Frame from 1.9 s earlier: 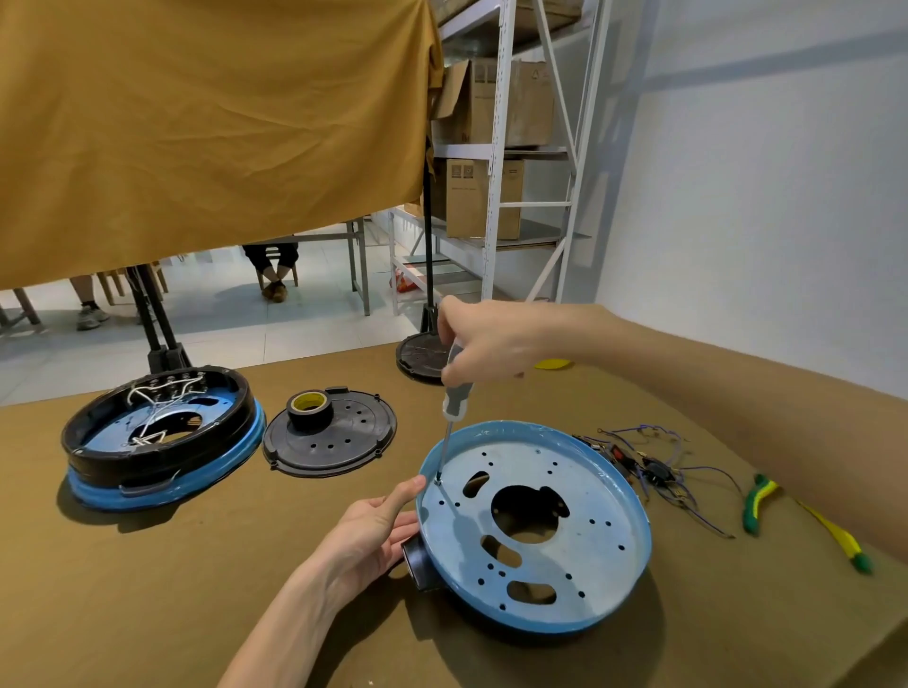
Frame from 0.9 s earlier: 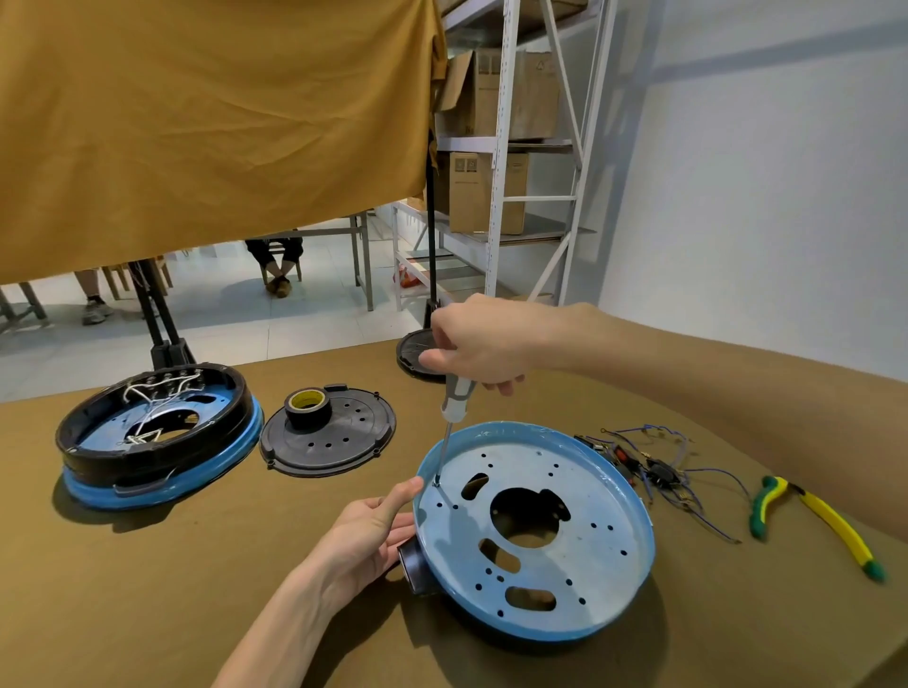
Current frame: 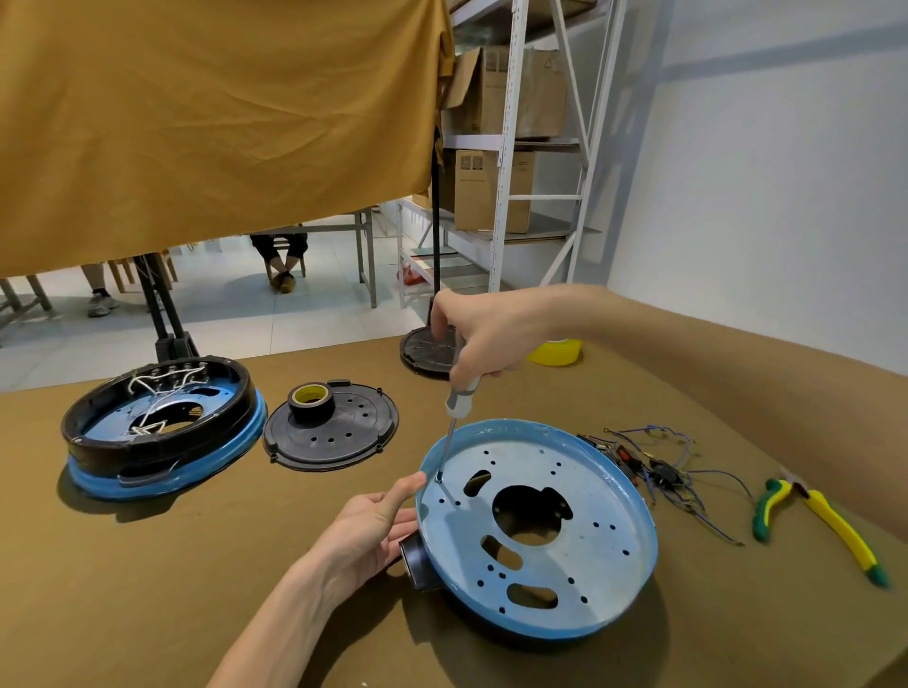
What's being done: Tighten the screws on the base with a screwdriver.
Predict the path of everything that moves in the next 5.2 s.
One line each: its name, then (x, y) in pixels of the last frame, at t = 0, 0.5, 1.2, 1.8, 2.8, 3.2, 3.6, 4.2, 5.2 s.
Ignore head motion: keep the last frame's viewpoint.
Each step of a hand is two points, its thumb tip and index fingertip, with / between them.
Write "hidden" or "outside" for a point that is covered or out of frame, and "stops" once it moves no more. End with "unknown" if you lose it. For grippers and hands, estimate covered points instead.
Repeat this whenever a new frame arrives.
right hand: (448, 376)/(444, 340) (410, 358)/(427, 336) (435, 367)/(438, 344) (439, 368)/(441, 342) (412, 355)/(442, 343) (449, 377)/(451, 360) (421, 355)/(443, 341) (424, 371)/(439, 346) (439, 373)/(464, 376)

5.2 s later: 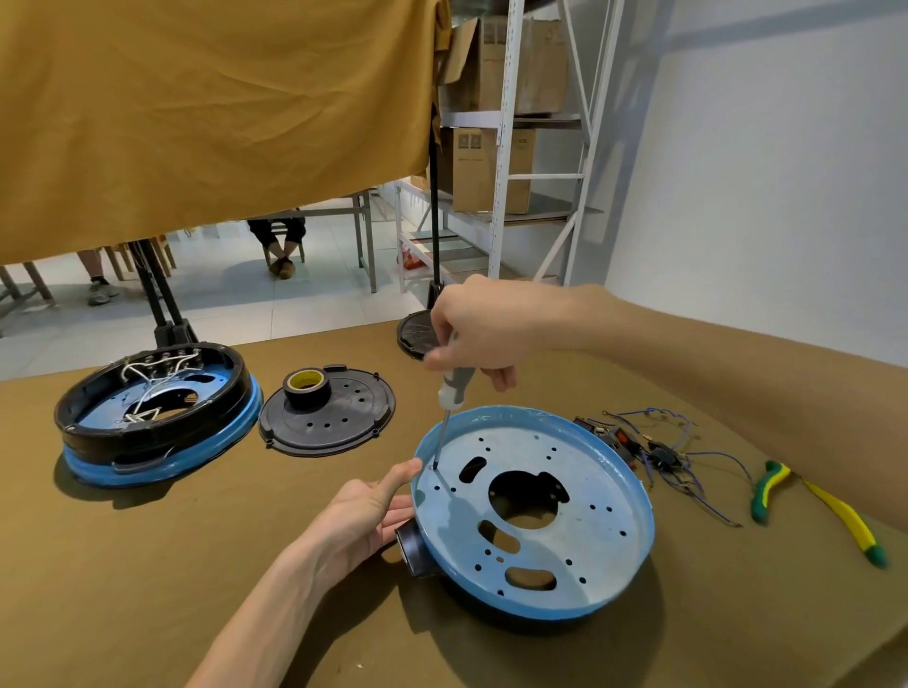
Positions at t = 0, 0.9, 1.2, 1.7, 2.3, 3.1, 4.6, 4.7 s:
left hand: (429, 465)/(420, 487) (431, 462)/(429, 485) (432, 452)/(437, 477) (429, 456)/(431, 487) (430, 459)/(419, 490) (428, 463)/(430, 488) (433, 479)/(429, 492) (433, 482)/(430, 495)
right hand: (432, 357)/(457, 359) (434, 360)/(439, 337) (429, 347)/(438, 329) (437, 356)/(453, 334) (419, 347)/(459, 348) (420, 371)/(439, 350) (435, 349)/(460, 353) (429, 344)/(465, 351)

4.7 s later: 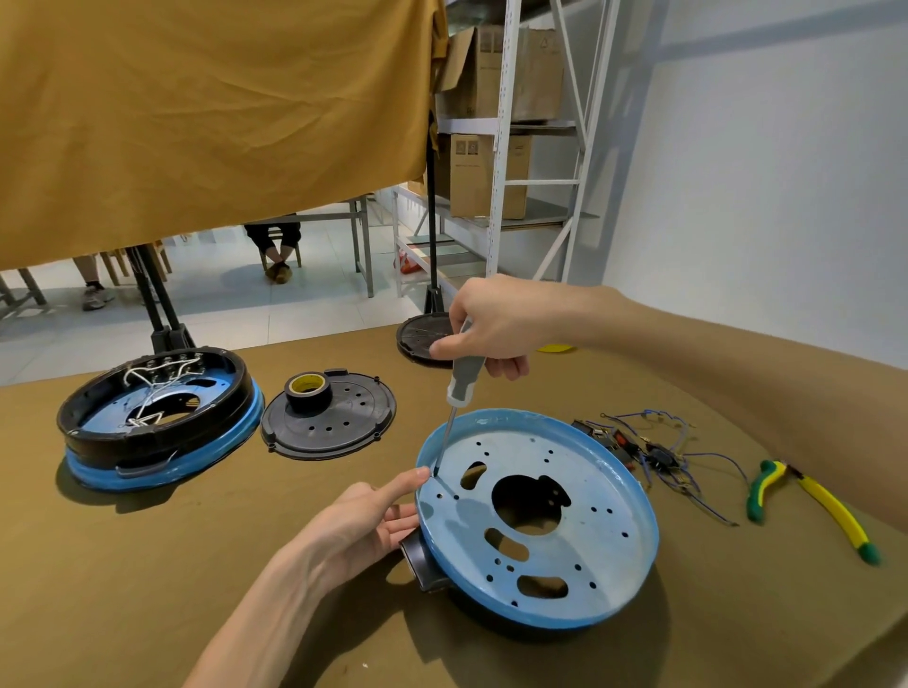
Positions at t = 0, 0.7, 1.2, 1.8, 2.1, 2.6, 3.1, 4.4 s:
round blue perforated base with black underside: (536, 516) (531, 512) (527, 511) (475, 490) (475, 490) (477, 490) (484, 495) (442, 420)
gray and white screwdriver: (460, 392) (486, 366) (652, 418) (680, 569) stops
left hand: (437, 483)/(433, 497) (433, 469)/(431, 482) (422, 482)/(441, 468) (379, 472)/(380, 457) (380, 474)/(380, 459) (383, 473)/(380, 460) (491, 562)/(466, 541) (397, 402)/(420, 394)
right hand: (433, 348)/(467, 354) (503, 325)/(507, 351) (601, 424)/(603, 424) (613, 473)/(625, 484) (642, 468)/(646, 471) (597, 444)/(586, 440) (585, 431)/(581, 433) (466, 404)/(464, 396)

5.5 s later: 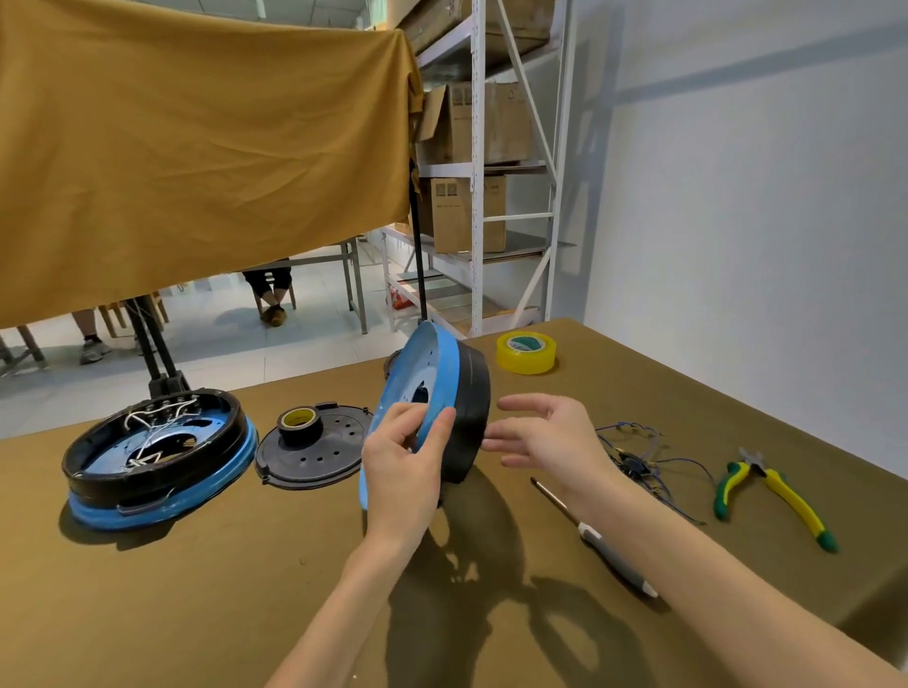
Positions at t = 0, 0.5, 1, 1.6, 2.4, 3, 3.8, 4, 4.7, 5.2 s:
round blue perforated base with black underside: (431, 414) (456, 465) (440, 465) (430, 458) (427, 461) (459, 470) (474, 484) (471, 486) (485, 490) (492, 493)
long silver screw: (617, 504) (617, 504) (617, 504) (617, 504) (617, 504) hidden hidden hidden (399, 450) (418, 429)
left hand: (449, 410)/(453, 425) (426, 465)/(430, 480) (431, 485)/(441, 523) (408, 480)/(430, 514) (401, 477)/(415, 505) (408, 479)/(393, 500) (391, 471)/(390, 482) (388, 478)/(389, 484) (383, 492)/(391, 485) (387, 495)/(389, 475)
right hand: (490, 421)/(496, 398) (501, 455)/(492, 488) (457, 483)/(464, 505) (475, 458)/(476, 493) (466, 465)/(471, 495) (586, 482)/(584, 488) (545, 427)/(541, 425) (455, 441)/(450, 433) (411, 438)/(406, 430) (435, 421)/(434, 415)

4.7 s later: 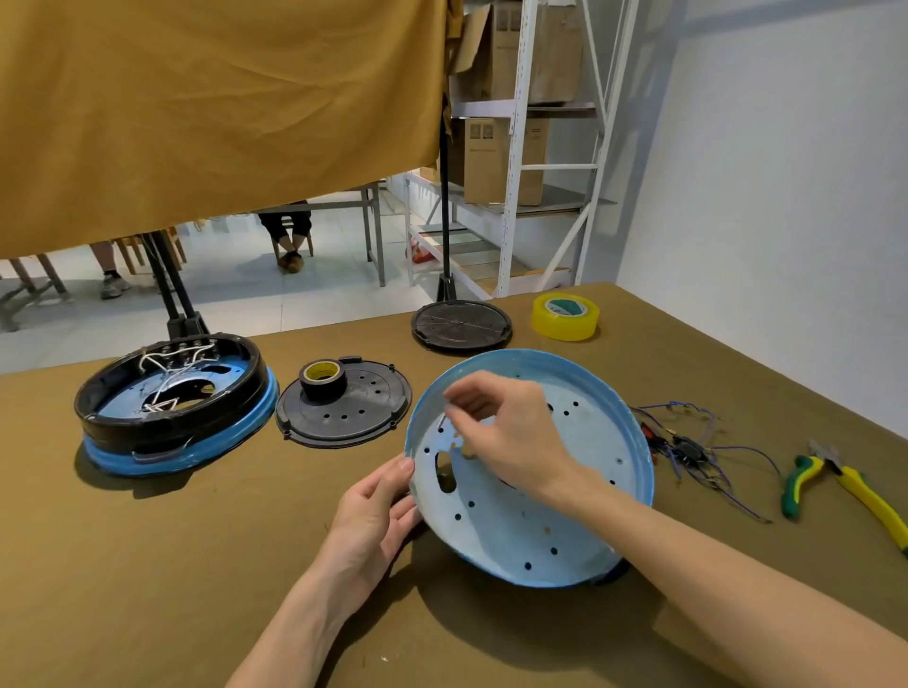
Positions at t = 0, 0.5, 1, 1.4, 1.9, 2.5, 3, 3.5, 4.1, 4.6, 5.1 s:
round blue perforated base with black underside: (529, 468) (540, 474) (551, 478) (550, 476) (542, 470) (538, 468) stops
long silver screw: (443, 421) (469, 399) (457, 421) (432, 445) hidden hidden hidden (430, 449) hidden hidden (434, 455)
left hand: (418, 463)/(423, 453) (426, 469)/(422, 443) (425, 481)/(425, 440) (424, 476)/(424, 444) (429, 470)/(420, 449) (429, 464)/(420, 455) (434, 461)/(420, 459) stops
right hand: (452, 406)/(447, 396) (481, 390)/(482, 383) (471, 418)/(469, 413) (450, 445)/(444, 435) (437, 452)/(426, 438) (429, 455)/(429, 443) (436, 451)/(427, 441) (424, 443)/(427, 431) (423, 446)/(429, 439) (431, 438)/(430, 440) (436, 442)/(450, 440)

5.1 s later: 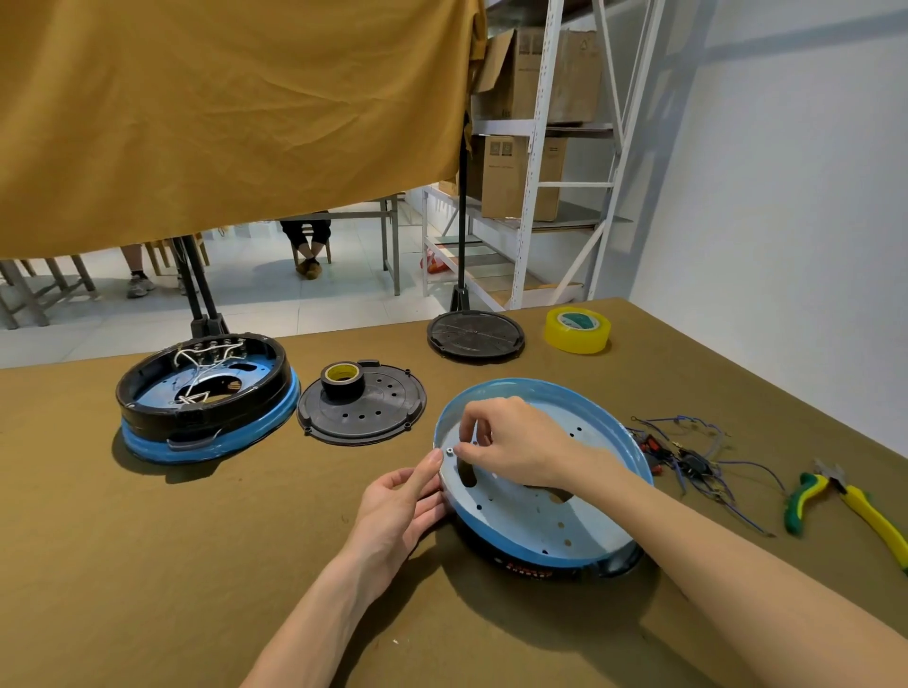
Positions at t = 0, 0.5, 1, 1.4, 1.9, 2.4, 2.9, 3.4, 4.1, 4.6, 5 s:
round blue perforated base with black underside: (543, 478) (526, 476) (515, 475) (516, 477) (519, 480) (522, 480) (523, 479) (525, 480) (526, 479) (533, 483) (539, 488)
gray and white screwdriver: hidden hidden (692, 532) (626, 436) (481, 377) (462, 371) (464, 374) (438, 379) (447, 393) (442, 381) (442, 386)
left hand: (447, 455)/(427, 465) (433, 451)/(408, 468) (423, 450)/(400, 472) (426, 456)/(392, 472) (427, 460)/(418, 473) (429, 457)/(403, 473) (427, 456)/(403, 470) (428, 455)/(391, 467) (425, 456)/(383, 471) (437, 460)/(408, 475) (441, 478)/(416, 493)
right hand: (450, 441)/(463, 441) (635, 474)/(639, 473) (671, 517)/(684, 524) (609, 413)/(634, 402) (477, 334)/(490, 319) (459, 332)/(472, 314) (461, 333)/(474, 314) (422, 342)/(438, 302) (412, 335)/(434, 325) (432, 344)/(432, 322) (414, 341)/(433, 325)

